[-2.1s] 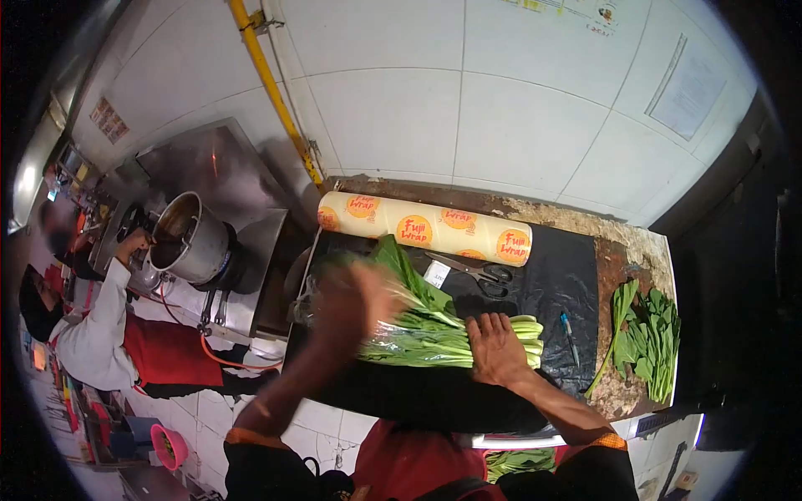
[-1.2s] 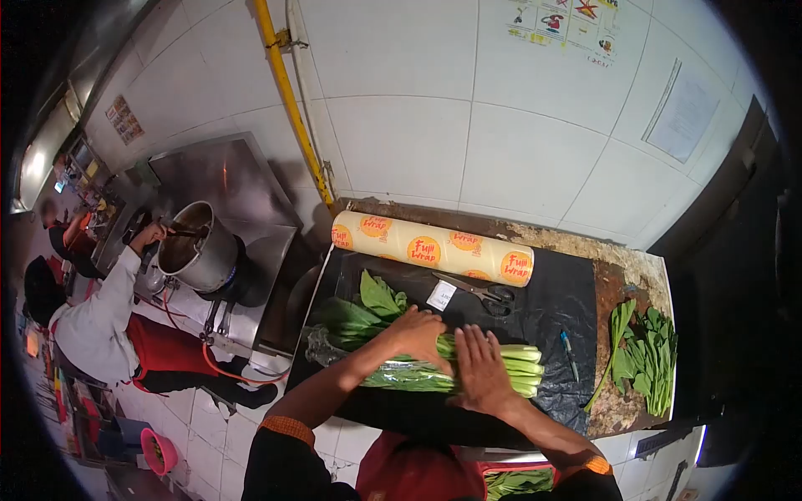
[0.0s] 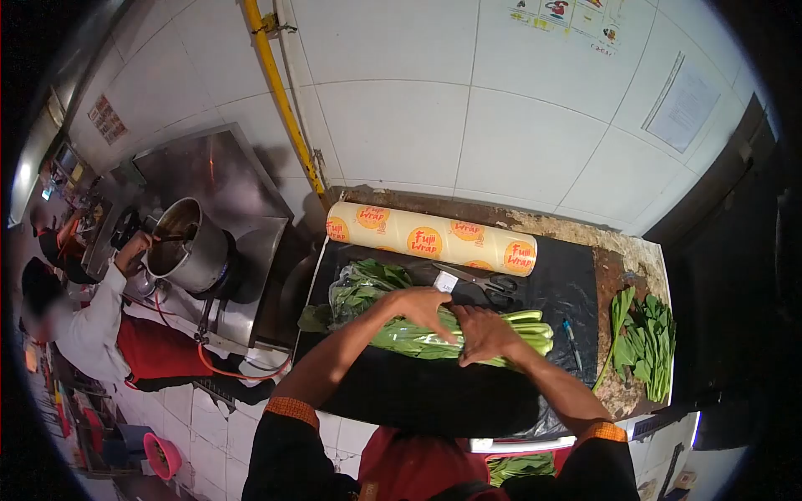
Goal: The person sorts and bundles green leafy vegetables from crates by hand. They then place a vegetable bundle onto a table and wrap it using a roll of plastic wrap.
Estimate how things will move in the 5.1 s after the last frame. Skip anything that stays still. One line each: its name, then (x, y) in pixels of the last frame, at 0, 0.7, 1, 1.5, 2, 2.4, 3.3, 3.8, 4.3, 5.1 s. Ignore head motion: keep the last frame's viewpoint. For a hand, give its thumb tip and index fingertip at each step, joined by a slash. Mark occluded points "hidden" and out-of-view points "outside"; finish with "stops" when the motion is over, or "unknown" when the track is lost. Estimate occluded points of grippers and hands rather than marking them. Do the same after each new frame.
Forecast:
black-handled scissors: (486, 284) (486, 284) (486, 284) (486, 284) (486, 284) (486, 284) (519, 274) (545, 280) stops
small white paper label: (445, 282) (445, 282) (445, 282) (445, 282) (445, 282) (445, 282) (445, 282) (445, 282) (433, 297) (428, 281)
left hand: (450, 344)/(442, 307) (426, 360)/(446, 301) (417, 363)/(422, 307) (418, 339)/(405, 307) (428, 332)/(428, 274) (413, 351)/(430, 295) (416, 350)/(428, 295) (416, 351)/(430, 293) (413, 354)/(429, 297) (412, 357)/(431, 300)
right hand: (461, 362)/(457, 305) (461, 357)/(458, 308) (465, 357)/(458, 312) (463, 343)/(458, 303) (466, 346)/(457, 310) (461, 312)/(460, 288) (509, 285)/(510, 270) (504, 289)/(505, 283) (446, 296)/(448, 283) (474, 276)/(470, 264)

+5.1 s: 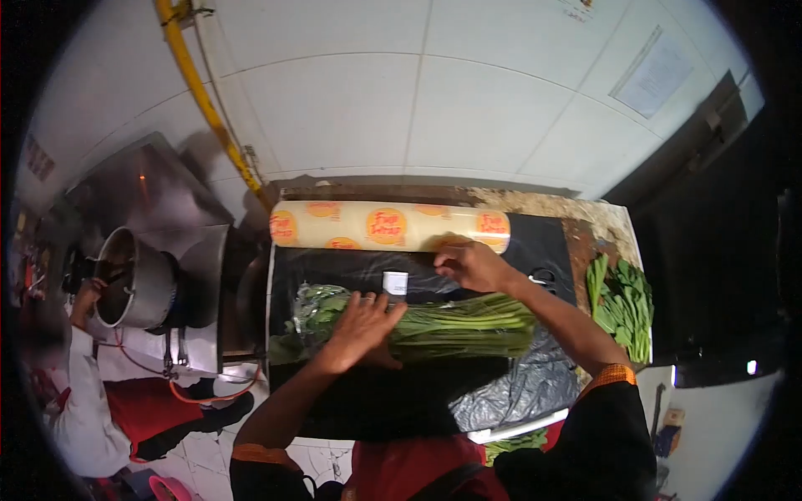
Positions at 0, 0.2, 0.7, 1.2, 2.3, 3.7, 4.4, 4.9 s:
bundle of leafy greens: (407, 328) (409, 325) (404, 328) (390, 328) (393, 310) (396, 296) (400, 286) (390, 279)
roll of plastic wrap: (390, 227) (390, 227) (390, 227) (390, 227) (390, 227) (386, 220) (387, 217) (385, 211)
left hand: (395, 372)/(403, 306) (394, 365)/(400, 302) (398, 364)/(400, 300) (359, 360)/(364, 289) (421, 346)/(412, 285) (442, 316)/(437, 267) (439, 308)/(416, 288) (444, 305)/(437, 252)
right hand: (447, 273)/(440, 260) (519, 293)/(508, 279) (494, 309)/(497, 274) (421, 347)/(407, 294) (429, 334)/(413, 298) (420, 249)/(402, 194) (425, 244)/(404, 189) (418, 244)/(408, 187)

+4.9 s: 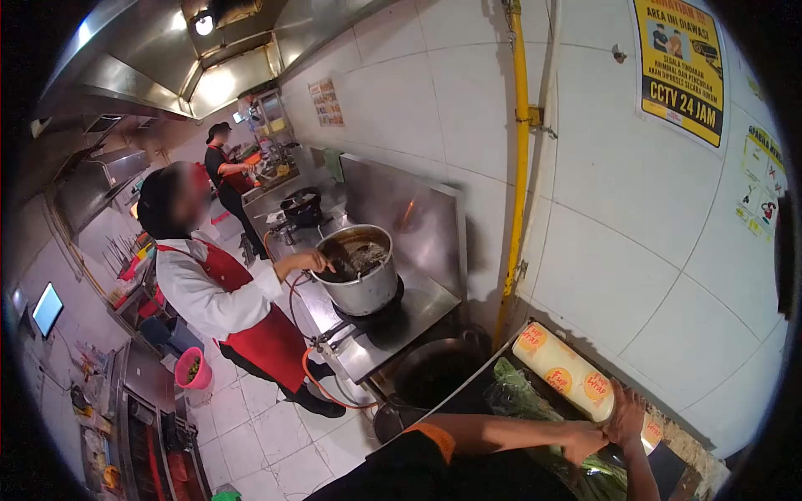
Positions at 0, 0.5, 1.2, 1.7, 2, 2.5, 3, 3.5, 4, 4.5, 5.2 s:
bundle of leafy greens: (558, 438) (560, 435) (533, 474) (491, 498) (491, 497) outside outside outside (517, 493) (514, 484) (512, 480)
roll of plastic wrap: (586, 386) (589, 383) (590, 405) (530, 452) (531, 447) (530, 448) (537, 453) (544, 451) (549, 441) (550, 434) (549, 425)
small white paper label: hidden hidden hidden hidden hidden hidden hidden hidden (485, 500) (496, 492) (510, 480)
left hand: (575, 480)/(600, 441) (578, 464)/(591, 450) outside/(570, 495) outside outside/(532, 500) (434, 490)/(457, 460) (433, 437)/(426, 428) outside outside/(554, 492) outside/(535, 491) outside/(554, 488)
right hand: (592, 427)/(617, 380) (586, 422)/(613, 376) (592, 442)/(626, 390) (528, 483)/(556, 441) (530, 478)/(564, 440) (530, 478)/(563, 441) (534, 479)/(564, 442) (538, 477)/(569, 438) (546, 466)/(572, 430) (550, 463)/(574, 422) (555, 458)/(581, 415)

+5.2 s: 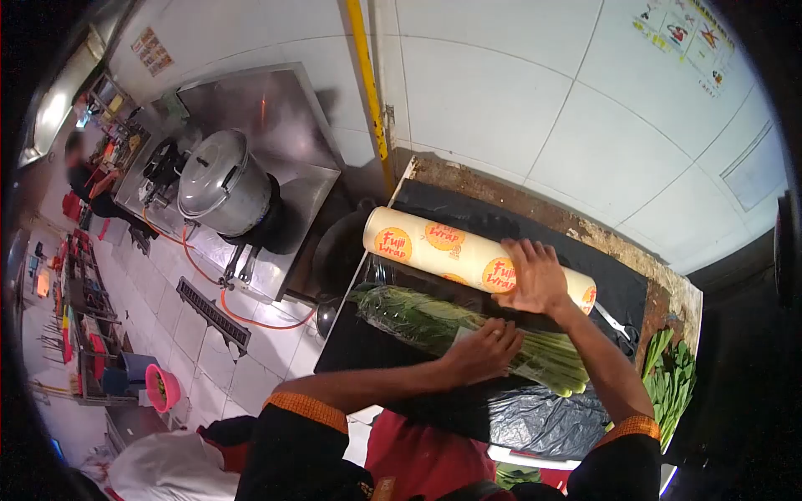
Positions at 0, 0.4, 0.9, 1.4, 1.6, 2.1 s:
bundle of leafy greens: (466, 336) (475, 321) (476, 313) (475, 300) (476, 301) (483, 301)
roll of plastic wrap: (476, 261) (479, 250) (485, 236) (489, 218) (491, 215) (496, 212)
small white paper label: (465, 336) (469, 322) (473, 305) (477, 289) hidden hidden
left hand: (502, 368)/(517, 331) (492, 355)/(487, 326) (505, 348)/(513, 307) (502, 338)/(511, 290) (512, 335)/(507, 299) (523, 330)/(512, 305)
right hand: (501, 297)/(509, 241) (498, 291)/(507, 233) (491, 269)/(502, 218) (492, 250)/(501, 194) (493, 246)/(501, 189) (496, 240)/(504, 189)

